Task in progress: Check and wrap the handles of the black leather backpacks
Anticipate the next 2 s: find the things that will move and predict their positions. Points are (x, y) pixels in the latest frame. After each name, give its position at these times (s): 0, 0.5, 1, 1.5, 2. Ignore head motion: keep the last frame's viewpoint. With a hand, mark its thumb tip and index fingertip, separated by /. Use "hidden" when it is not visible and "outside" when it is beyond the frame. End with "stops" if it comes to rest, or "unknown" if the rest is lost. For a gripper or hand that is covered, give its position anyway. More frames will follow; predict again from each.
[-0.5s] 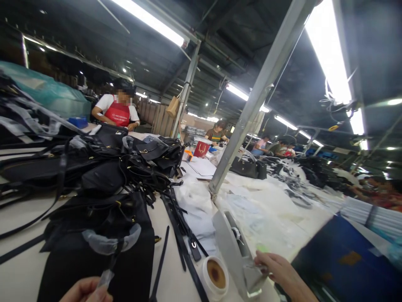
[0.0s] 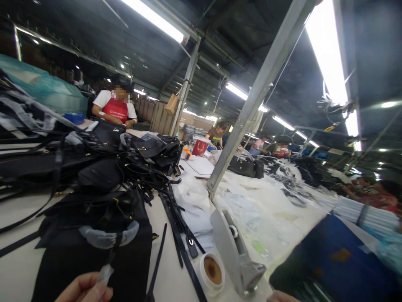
translucent plastic wrapping sheet: hidden (101, 294) (97, 296) outside outside

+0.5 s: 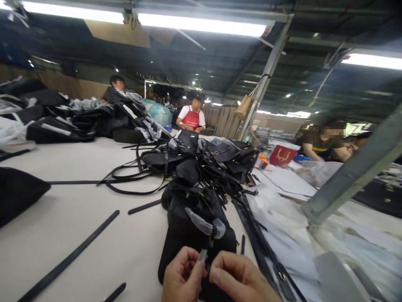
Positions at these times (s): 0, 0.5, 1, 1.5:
translucent plastic wrapping sheet: (202, 262) (200, 262) (200, 273) (200, 275)
left hand: (208, 258)/(202, 268) (197, 269)/(193, 247) unknown

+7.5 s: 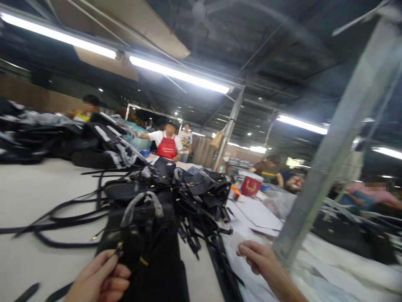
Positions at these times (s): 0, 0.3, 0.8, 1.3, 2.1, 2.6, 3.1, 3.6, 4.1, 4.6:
black leather backpack: (143, 256) (139, 260) (141, 266) (143, 260) (141, 265) (143, 261) stops
small translucent plastic wrapping piece: (239, 251) (153, 266) (124, 273) (120, 270) (120, 272) (118, 268) (118, 272) (116, 274) (115, 272) (117, 269)
left hand: (130, 256)/(121, 258) (124, 252)/(115, 266) (114, 261)/(112, 271) (117, 265)/(111, 278) (113, 272)/(107, 277) (113, 270)/(107, 276) (117, 273)/(113, 268) (114, 268)/(112, 270) (109, 271)/(110, 269) (109, 273)/(110, 269)
right hand: (242, 245)/(241, 256) (142, 281)/(153, 277) (133, 271)/(127, 285) (128, 260)/(120, 281) (152, 268)/(151, 270) (128, 256)/(121, 272) (130, 265)/(122, 273) (125, 268)/(120, 275) (123, 266)/(117, 271) (117, 262)/(117, 270)

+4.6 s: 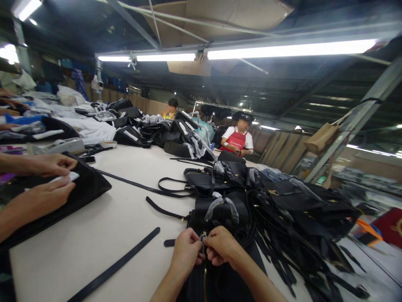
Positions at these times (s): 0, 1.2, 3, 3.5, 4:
right hand: (202, 238)/(202, 246) (204, 238)/(205, 235) unknown

